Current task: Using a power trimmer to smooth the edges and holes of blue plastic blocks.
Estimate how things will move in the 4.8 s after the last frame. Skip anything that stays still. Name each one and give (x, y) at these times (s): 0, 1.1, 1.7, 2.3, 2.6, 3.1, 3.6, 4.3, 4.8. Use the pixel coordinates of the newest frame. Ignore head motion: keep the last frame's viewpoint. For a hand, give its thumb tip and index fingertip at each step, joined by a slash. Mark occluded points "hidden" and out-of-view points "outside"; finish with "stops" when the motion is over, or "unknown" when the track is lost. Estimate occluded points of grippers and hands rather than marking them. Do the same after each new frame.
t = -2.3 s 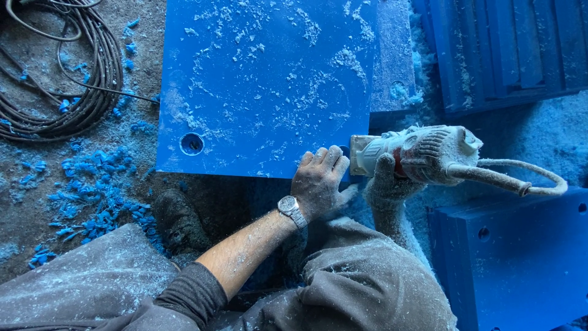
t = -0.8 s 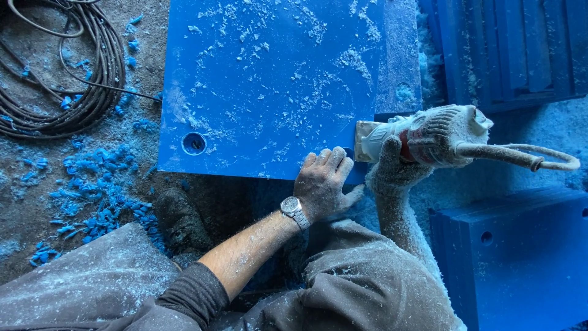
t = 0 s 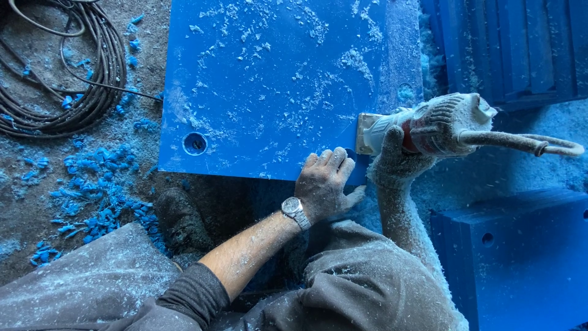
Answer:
corded power trimmer: (428, 127) (432, 108) (429, 109) (426, 130) (427, 106) (427, 102) (429, 94) (432, 86) (432, 79)
left hand: (362, 191)/(348, 164) (363, 191)/(349, 165) (355, 189)/(350, 159) (358, 186)/(346, 165) (365, 179)/(346, 168) stops
right hand: (395, 129)/(428, 114) (398, 111)/(436, 100) (394, 112)/(433, 99) (392, 132)/(454, 128) (391, 109)/(430, 99) (390, 104)/(426, 94) (394, 99)/(433, 89) (398, 90)/(436, 81) (398, 83)/(449, 75)

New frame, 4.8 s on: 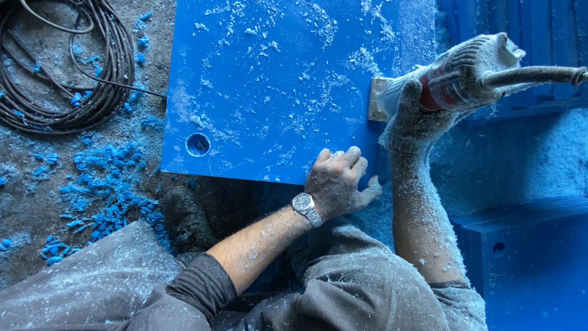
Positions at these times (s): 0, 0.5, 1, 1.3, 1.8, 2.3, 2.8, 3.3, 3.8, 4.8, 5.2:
corded power trimmer: (447, 80) (440, 82) (438, 79) (437, 78) (436, 75) (436, 70) (435, 67) (417, 126) (429, 82) (422, 62) (428, 61)
blue plastic block with corner holes: (282, 63) (282, 65) (283, 73) (284, 75) (285, 79) (283, 81) (282, 86) (284, 80) (277, 90) stops
left hand: (375, 184)/(358, 173) (373, 187)/(355, 179) (374, 191)/(355, 185) (373, 194)/(355, 189) (372, 200)/(355, 193) (371, 201)/(353, 194) (371, 204)/(354, 193) (368, 210)/(357, 178) (373, 209)/(352, 189) (367, 212)/(349, 187) (367, 214)/(348, 195)
right hand: (412, 83)/(465, 76) (405, 83)/(462, 76) (401, 83)/(444, 72) (400, 82)/(437, 70) (403, 79)/(441, 70) (403, 74)/(440, 62) (404, 70)/(446, 55) (387, 125)/(437, 116) (394, 88)/(442, 69) (389, 68)/(417, 55) (395, 65)/(433, 51)

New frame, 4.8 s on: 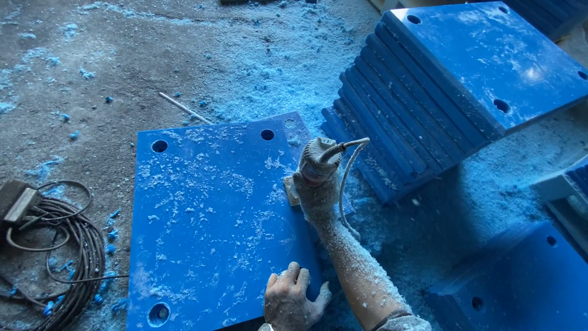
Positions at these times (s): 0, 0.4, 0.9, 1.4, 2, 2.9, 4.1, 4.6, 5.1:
corded power trimmer: (315, 165) (316, 165) (319, 162) (322, 157) (322, 153) (329, 168) (336, 191) (333, 199) (334, 198)
blue plastic block with corner holes: (219, 218) (221, 219) (223, 218) (226, 217) (228, 218) (224, 212) (221, 229) (219, 245) (220, 249)
left hand: (325, 293)/(305, 275) (327, 295)/(306, 283) (330, 296)/(310, 285) (332, 297)/(313, 286) (334, 300)/(314, 286) (331, 292)/(312, 285) (304, 283)/(281, 284) (272, 155)/(264, 141) (274, 158)/(267, 145)
right hand: (295, 176)/(311, 162) (296, 174)/(316, 158) (299, 169)/(325, 151) (304, 165)/(324, 152) (302, 163)/(320, 148) (310, 179)/(330, 164) (316, 202)/(341, 182) (313, 210)/(336, 191) (315, 207)/(338, 189)

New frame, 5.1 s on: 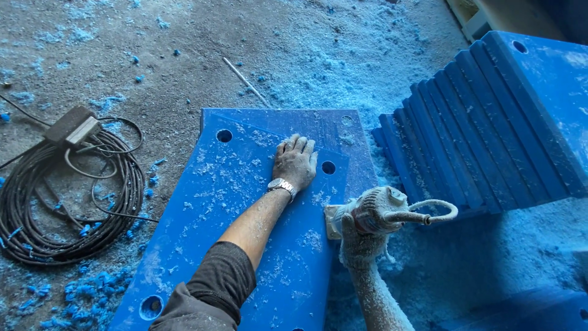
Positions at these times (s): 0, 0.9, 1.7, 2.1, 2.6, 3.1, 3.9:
corded power trimmer: (369, 213) (368, 209) (369, 202) (370, 200) (370, 195) (372, 191) (375, 183)
right hand: (347, 217)/(375, 206) (345, 213)/(375, 202) (345, 205)/(378, 195) (345, 203)/(379, 192) (345, 198)/(384, 189) (345, 193)/(386, 182) (348, 187)/(379, 176)

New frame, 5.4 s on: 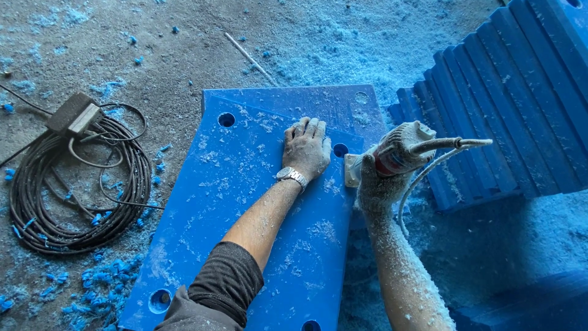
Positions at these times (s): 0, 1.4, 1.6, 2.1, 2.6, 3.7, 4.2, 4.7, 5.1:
corded power trimmer: (393, 154) (400, 134) (400, 131) (400, 126) (402, 122) (405, 111) (406, 107) (412, 111) (459, 222)
blue plastic block with corner holes: (251, 217) (255, 206) (255, 206) (255, 206) (256, 206) (257, 207) (258, 206) (261, 209) (253, 212)
left hand: (328, 142)/(321, 122) (330, 137)/(323, 117) (329, 135)/(324, 116) (330, 136)/(324, 117) (331, 137)/(325, 118) (333, 138)/(326, 118) (334, 139)/(327, 118) (337, 145)/(331, 123) (360, 203)/(345, 163)
right hand: (366, 158)/(396, 146) (374, 141)/(401, 135) (374, 138)/(404, 131) (376, 131)/(407, 125) (378, 127)/(411, 122) (381, 118)/(414, 111) (383, 111)/(413, 106) (398, 116)/(422, 105) (450, 214)/(471, 205)

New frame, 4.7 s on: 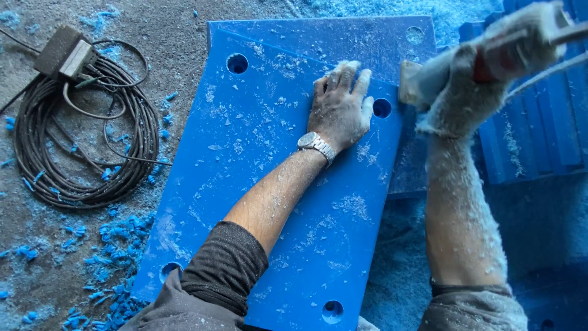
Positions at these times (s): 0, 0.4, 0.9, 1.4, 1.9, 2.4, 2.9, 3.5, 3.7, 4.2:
corded power trimmer: (482, 57) (531, 212) (518, 298) (454, 298) (427, 294) (428, 281) (428, 267) (431, 268) (436, 266) (426, 295)
blue plastic block with corner holes: (274, 177) (265, 180) (269, 186) (252, 157) (242, 159) (237, 156) (231, 154) (232, 155) (232, 151) (229, 160)
left hand: (371, 102)/(366, 72) (393, 176)/(380, 125) (353, 274)/(392, 229) (344, 274)/(366, 235) (363, 299)/(361, 245) (362, 293)/(362, 244) (363, 290)/(361, 239) (347, 279)/(348, 236) (340, 263)/(347, 235) (351, 298)/(355, 249)
right hand: (463, 63)/(498, 47) (522, 203)/(549, 190) (491, 288)/(510, 276) (417, 288)/(459, 281) (392, 289)/(434, 275) (388, 282)/(434, 259) (392, 272)/(440, 252) (394, 274)/(437, 252) (401, 271)/(438, 242) (386, 294)/(434, 271)

